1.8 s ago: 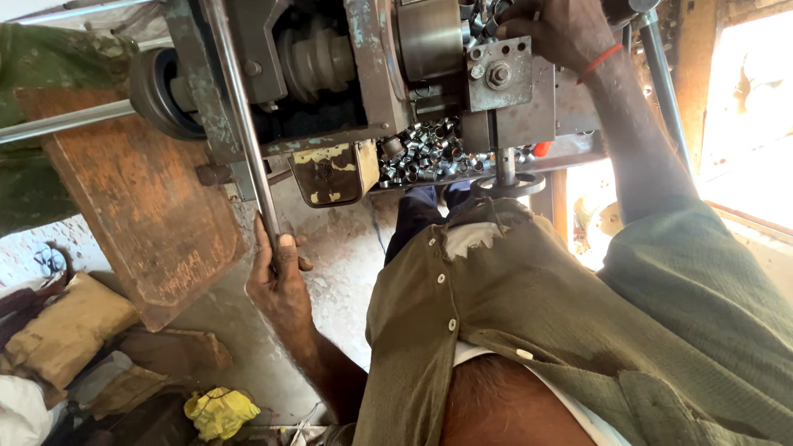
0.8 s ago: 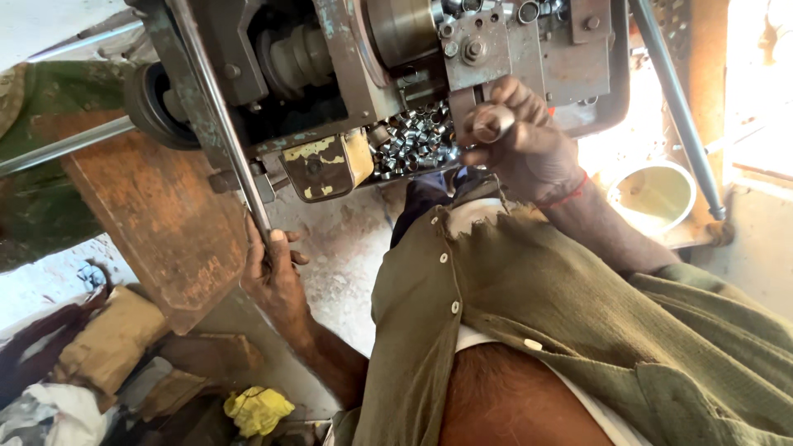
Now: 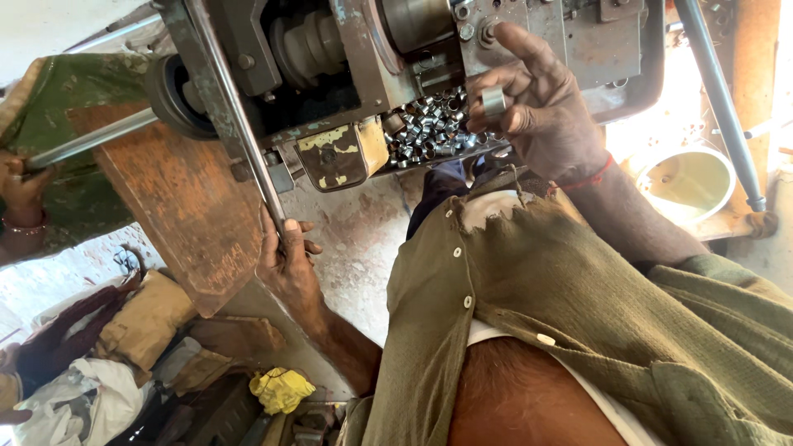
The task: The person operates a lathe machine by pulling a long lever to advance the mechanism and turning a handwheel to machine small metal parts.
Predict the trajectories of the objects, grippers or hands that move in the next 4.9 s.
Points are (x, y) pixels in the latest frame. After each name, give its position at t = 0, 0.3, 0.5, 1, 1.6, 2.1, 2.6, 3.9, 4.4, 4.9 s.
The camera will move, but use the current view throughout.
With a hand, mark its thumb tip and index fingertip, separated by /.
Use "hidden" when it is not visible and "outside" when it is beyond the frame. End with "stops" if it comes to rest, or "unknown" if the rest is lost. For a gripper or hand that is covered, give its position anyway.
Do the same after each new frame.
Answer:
long steel lever: (235, 109) (232, 106) (232, 110) (244, 129) (248, 126) (228, 98) (228, 103) (240, 130) (231, 109) (228, 100)
small shiny metal ring: (493, 102) (503, 88) (505, 84) hidden hidden hidden hidden hidden hidden hidden
left hand: (293, 220)/(267, 199) (287, 223)/(261, 203) (287, 224)/(261, 202) (289, 226)/(260, 205) (295, 226)/(266, 207) (289, 221)/(269, 208) (285, 218)/(267, 207) (287, 214)/(272, 206) (285, 221)/(274, 214) (287, 218)/(282, 217)
right hand: (512, 118)/(507, 38) (523, 106)/(511, 47) (530, 104)/(513, 54) (428, 171)/(421, 167) (443, 147)/(438, 157) (563, 17)/outside outside unknown

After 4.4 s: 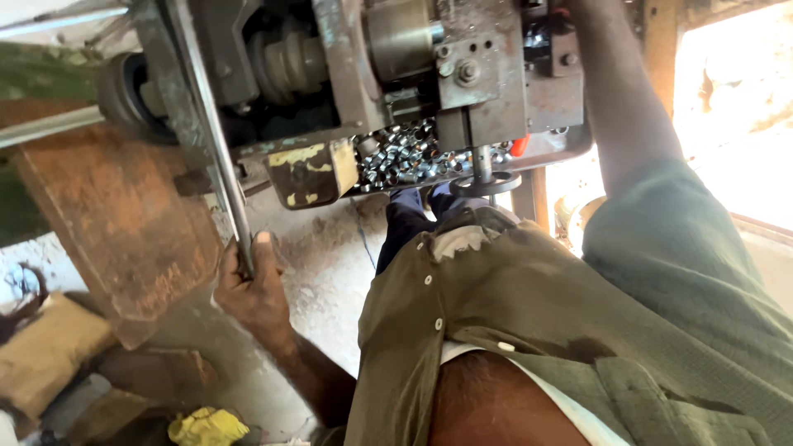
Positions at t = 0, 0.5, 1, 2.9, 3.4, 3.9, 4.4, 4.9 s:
long steel lever: (212, 119) (210, 110) (204, 116) (218, 112) (221, 116) (242, 134) (259, 114) (266, 119)
left hand: (262, 235)/(250, 228) (265, 232)/(258, 232) (261, 232)/(260, 236) (277, 229)/(269, 224) (273, 235)/(270, 231) (293, 235)/(283, 222) (305, 241)/(285, 205) (310, 234)/(293, 197)

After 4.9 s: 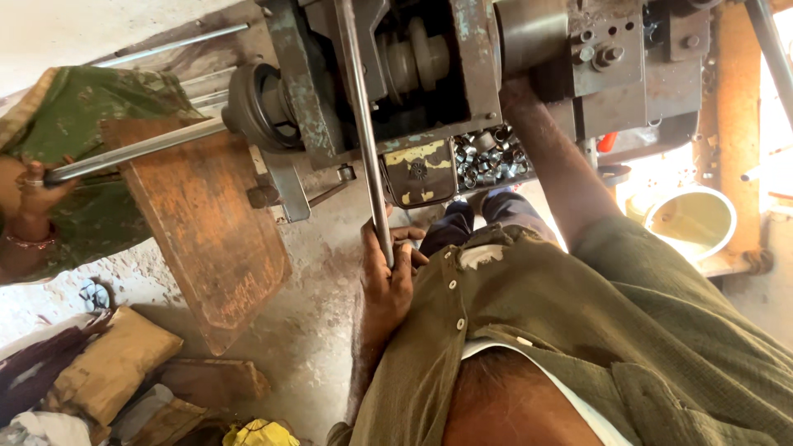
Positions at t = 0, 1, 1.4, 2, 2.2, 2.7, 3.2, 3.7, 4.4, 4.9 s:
long steel lever: (365, 130) (331, 141) (319, 165) (252, 163) (252, 168) (250, 169) (244, 170) (243, 174) (234, 176) (241, 178)
black lathe handwheel: (599, 174) (599, 174) (573, 187) (562, 192) (559, 192) (560, 190) (567, 180) (568, 167) (559, 153) (565, 158)
left hand: (407, 243)/(389, 206) (371, 276)/(409, 218) (338, 276)/(351, 255) (217, 348)/(224, 322) (205, 348)/(224, 331) (203, 345)/(217, 324) (192, 342)/(214, 332) (183, 327)/(208, 328) (178, 327)/(204, 326) (181, 328)/(201, 326)
right hand: (498, 94)/(496, 84) (569, 266)/(574, 260) (541, 204)/(546, 190) (521, 205)/(531, 189) (521, 204)/(526, 187) (510, 209)/(512, 202) (518, 205)/(526, 201) (507, 210)/(505, 204) (531, 206)/(522, 204) (593, 207)/(581, 213)

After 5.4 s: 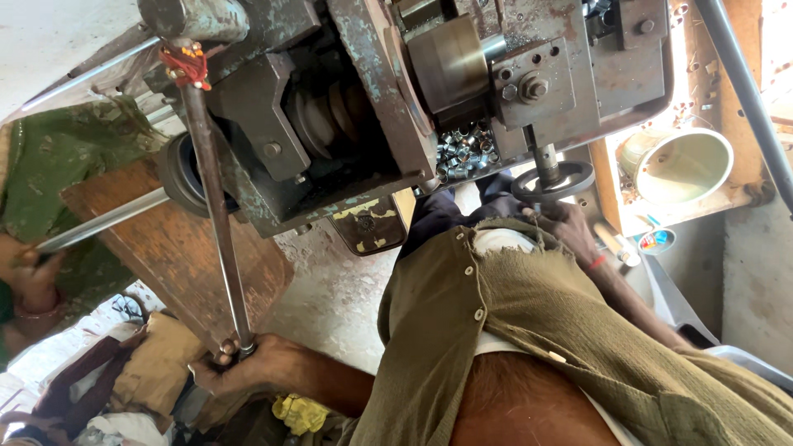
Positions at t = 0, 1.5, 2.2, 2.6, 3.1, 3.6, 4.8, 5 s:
right hand: (532, 212)/(530, 208) (627, 166)/(591, 200) (547, 197)/(542, 195) (532, 203)/(527, 197) (532, 211)/(531, 189) (558, 197)/(556, 196) (538, 191)/(540, 193) (562, 201)/(553, 209)

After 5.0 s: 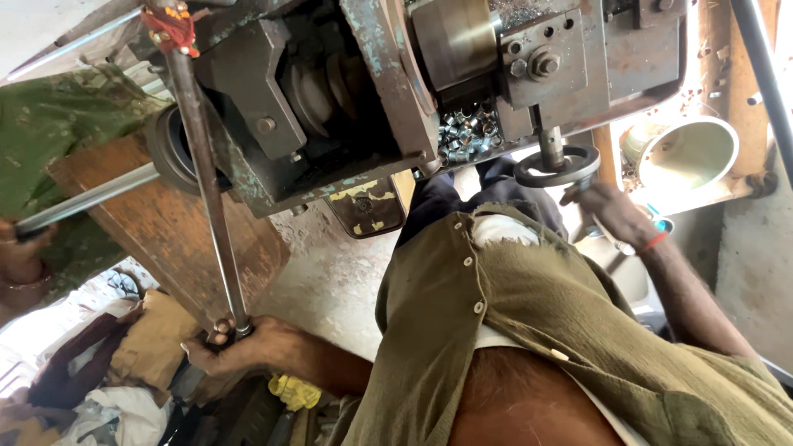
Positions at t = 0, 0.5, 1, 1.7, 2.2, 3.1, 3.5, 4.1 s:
right hand: (562, 186)/(552, 194) (539, 194)/(536, 181) (541, 182)/(537, 179) (628, 143)/(600, 175) (556, 173)/(550, 170) (565, 178)/(560, 164) (594, 166)/(566, 177) (627, 154)/(597, 185)

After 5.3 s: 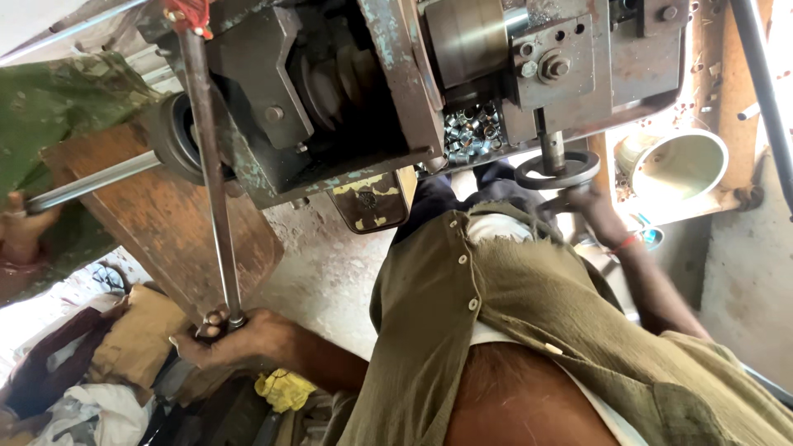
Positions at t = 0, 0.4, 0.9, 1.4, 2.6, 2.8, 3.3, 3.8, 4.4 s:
right hand: (557, 188)/(546, 176) (567, 172)/(550, 183) (628, 147)/(592, 179) (540, 178)/(536, 179) (550, 180)/(544, 185) (625, 157)/(587, 165) (626, 157)/(593, 186) (577, 181)/(563, 194) (540, 193)/(531, 192)

